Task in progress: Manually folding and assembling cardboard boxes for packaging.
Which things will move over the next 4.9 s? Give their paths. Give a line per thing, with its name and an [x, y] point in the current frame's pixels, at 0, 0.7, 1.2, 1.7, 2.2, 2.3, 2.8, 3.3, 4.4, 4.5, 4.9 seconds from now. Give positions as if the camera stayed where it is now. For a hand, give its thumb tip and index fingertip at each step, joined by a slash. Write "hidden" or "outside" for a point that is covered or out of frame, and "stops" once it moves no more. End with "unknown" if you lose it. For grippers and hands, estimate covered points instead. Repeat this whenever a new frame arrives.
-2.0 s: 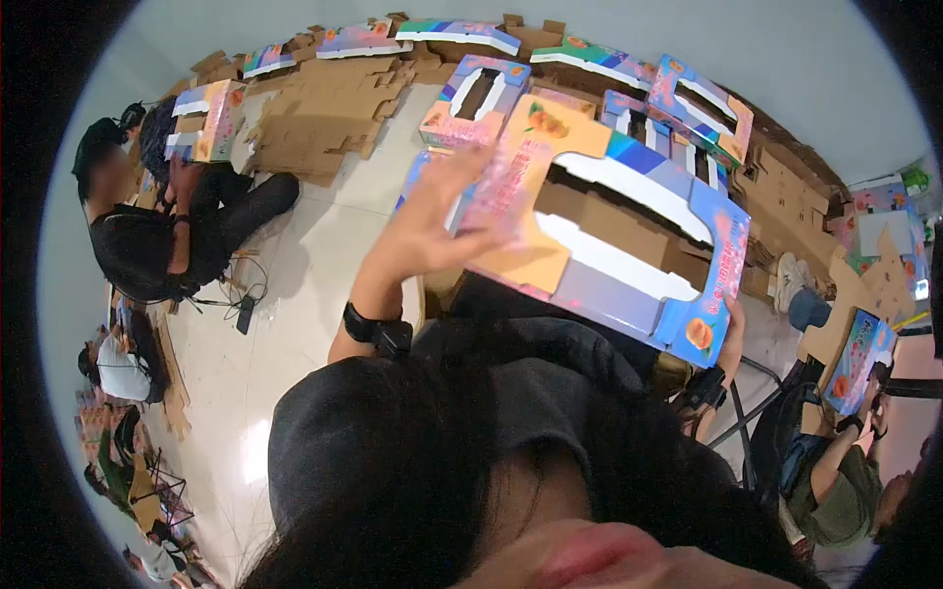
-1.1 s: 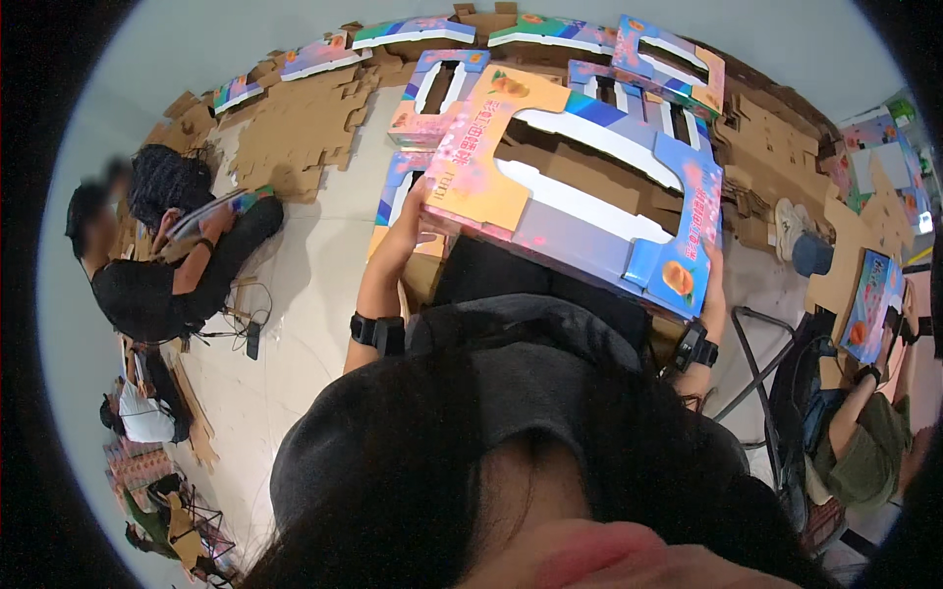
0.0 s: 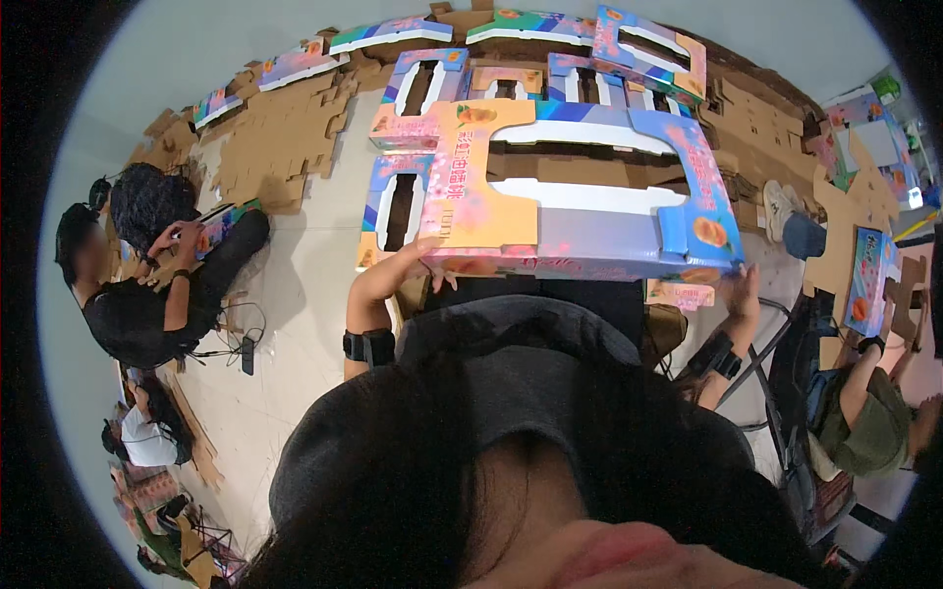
colorful peach-print cardboard box: [582, 188] [581, 208] [597, 233] [596, 230] [603, 227] [614, 218] [634, 221] [615, 216] [724, 193] [728, 197] [733, 250]
left hand: [432, 240]/[454, 248] [409, 197]/[392, 167] [434, 172]/[452, 183] [434, 211]/[458, 222] [463, 220]/[484, 224] [485, 236]/[501, 239] [560, 307]/[555, 269] [578, 312]/[564, 270] [654, 238]/[634, 205] [643, 246]/[633, 203] [630, 243]/[636, 214]
right hand: [750, 260]/[718, 244] [722, 219]/[698, 208] [740, 218]/[707, 205] [688, 236]/[666, 235] [691, 234]/[684, 212] [691, 240]/[687, 214] [709, 285]/[705, 252] [713, 270]/[696, 277] [763, 269]/[751, 247] [769, 284]/[759, 265] [762, 320]/[753, 322]

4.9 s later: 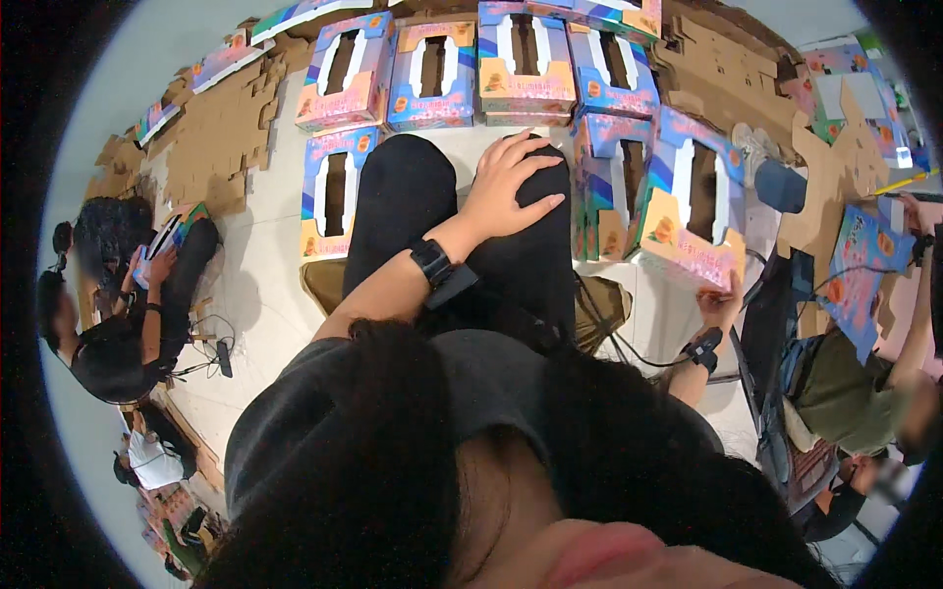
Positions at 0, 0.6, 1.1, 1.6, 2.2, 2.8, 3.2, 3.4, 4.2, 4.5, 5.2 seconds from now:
colorful peach-print cardboard box: [693, 194] [648, 194] [653, 195] [644, 176] stops
colorful peach-print cardboard box: [165, 243] [165, 243] [165, 243] [165, 243] [165, 243] [165, 243] [165, 243] [165, 243] [165, 243] [165, 243] [325, 260]
left hand: [554, 196]/[558, 161] [547, 191]/[552, 161] [553, 194]/[554, 162] [554, 181]/[549, 152] [554, 167]/[539, 142] [427, 197]/[428, 182] [274, 240]/[278, 225] [276, 215]/[278, 204] [367, 170]/[365, 160] [339, 198]/[318, 205] [353, 257]/[358, 245]
right hand: [736, 272]/[726, 273] [682, 248]/[680, 262] [610, 228]/[652, 195] [609, 226]/[644, 180] [624, 180]/[661, 165] [544, 218]/[532, 189] [523, 214]/[506, 225] [521, 218]/[511, 231] [468, 277]/[468, 280] [463, 288]/[463, 291] [458, 284]/[459, 288]

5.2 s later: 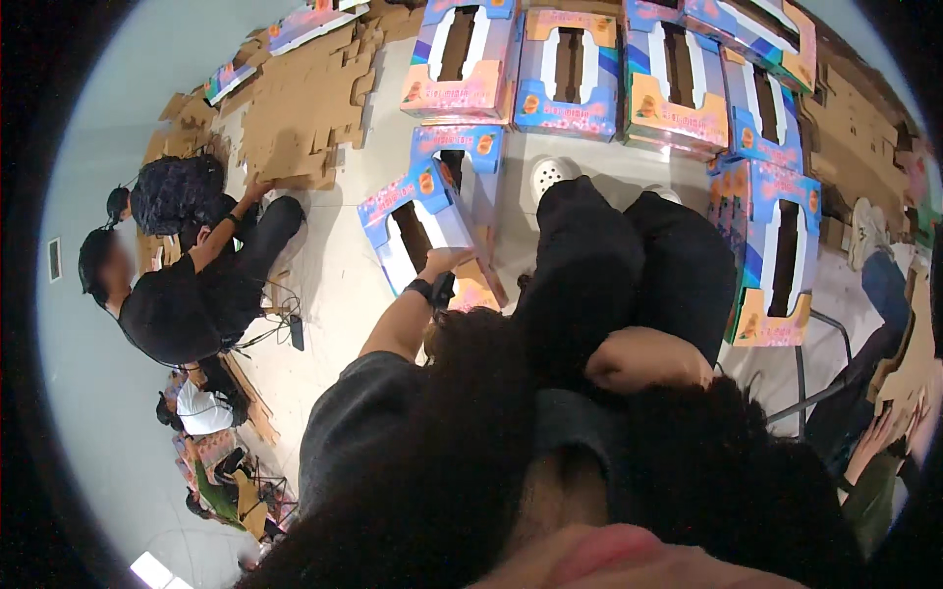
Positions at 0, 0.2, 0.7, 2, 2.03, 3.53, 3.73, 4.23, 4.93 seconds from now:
colorful peach-print cardboard box: [423, 240] [426, 227] [363, 161] [639, 130] [639, 131] [394, 160] [394, 163] [377, 149] [410, 155]
left hand: [461, 255]/[467, 242] [477, 246]/[460, 244] [403, 220]/[374, 214] [584, 504]/[614, 480] [569, 518]/[604, 504] [309, 434]/[295, 387] [302, 404]/[307, 374] [280, 417]/[266, 347] [269, 387]/[257, 314]
right hand: [606, 380]/[605, 380] [625, 374]/[623, 378] [624, 342]/[622, 350] [616, 404]/[655, 340] [618, 404]/[655, 334] [591, 398]/[626, 308] [595, 406]/[634, 307] [634, 513]/[788, 496] [570, 415]/[562, 339]

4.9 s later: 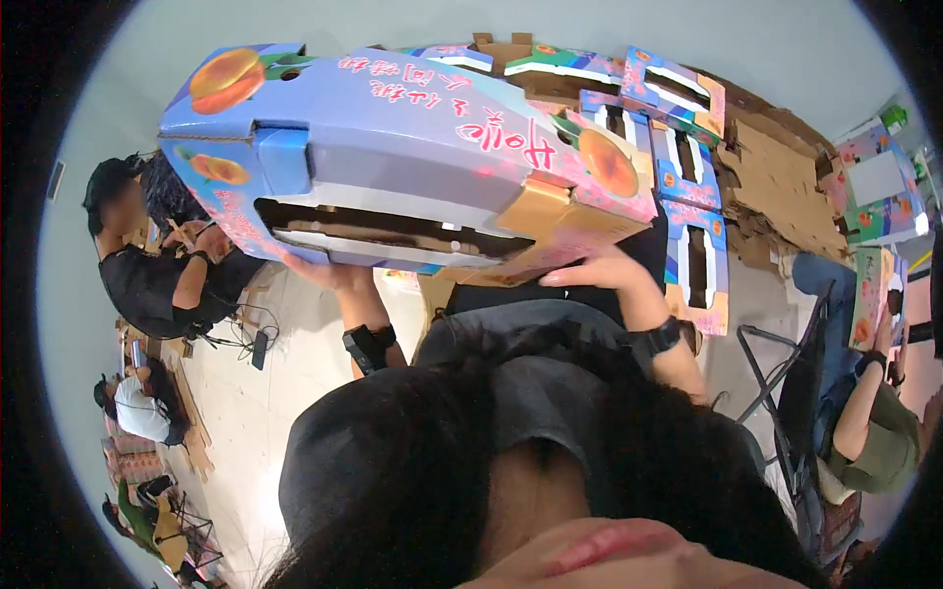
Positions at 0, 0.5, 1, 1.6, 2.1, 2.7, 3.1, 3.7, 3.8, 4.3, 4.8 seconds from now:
colorful peach-print cardboard box: [413, 177] [595, 114] [800, 226] [724, 268] [714, 265] stops
left hand: [279, 263]/[290, 211] [433, 115]/[465, 84] [645, 195]/[625, 144] [605, 171]/[598, 164] [614, 187]/[611, 177] [616, 184]/[618, 183] stops
right hand: [549, 283]/[535, 236] [759, 223]/[745, 194] [808, 323]/[796, 304] [746, 322]/[725, 316] [732, 323]/[713, 320] [722, 326]/[702, 336] [712, 311]/[698, 321] [707, 314]/[704, 325] [706, 309]/[704, 320] stops

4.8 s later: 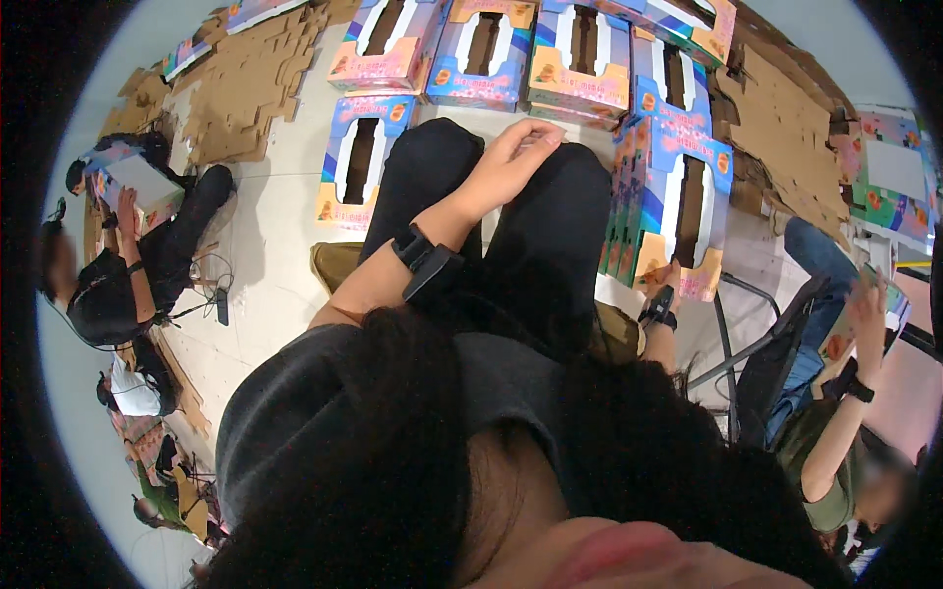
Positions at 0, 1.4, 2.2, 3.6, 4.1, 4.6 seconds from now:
left hand: [550, 138]/[557, 133] [518, 138]/[509, 101] [447, 114]/[466, 82] [620, 321]/[640, 229] [583, 197]/[585, 181] [602, 128]/[605, 77]
right hand: [676, 257]/[667, 265] [600, 193]/[629, 217] [484, 180]/[502, 116] [606, 204]/[502, 146] [636, 213]/[535, 170] [640, 214]/[558, 145]

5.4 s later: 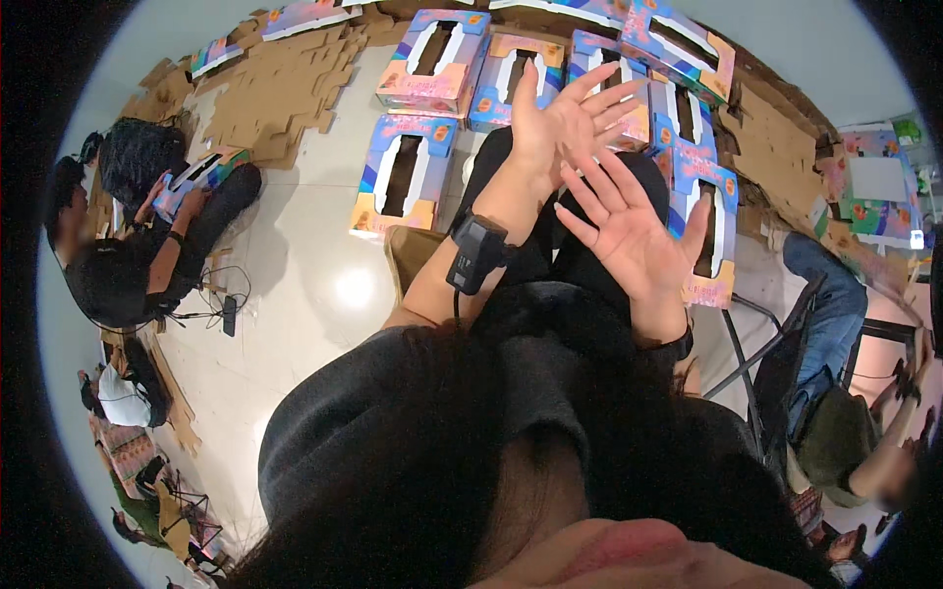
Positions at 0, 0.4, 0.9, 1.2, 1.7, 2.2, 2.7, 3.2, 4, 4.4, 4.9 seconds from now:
colorful peach-print cardboard box: [199, 180] [199, 180] [199, 180] [199, 180] [199, 180] [199, 180] [199, 180] [199, 180] [376, 221] [369, 218] [373, 197]
left hand: [526, 61]/[618, 71] [506, 68]/[604, 64] [500, 72]/[589, 58] [591, 125]/[625, 141] [577, 134]/[606, 145] [329, 110]/[350, 114] [391, 98]/[411, 110] [435, 118]/[428, 96] [436, 176]/[419, 152] [441, 198]/[406, 182] [405, 167]/[384, 182]
right hand: [718, 200]/[603, 152] [676, 180]/[583, 160] [671, 184]/[578, 167] [685, 187]/[582, 161] [685, 188]/[583, 157] [558, 209]/[517, 214] [525, 214]/[524, 242] [536, 234]/[528, 260] [528, 227]/[541, 265] [527, 227]/[539, 261] [525, 229]/[531, 254]

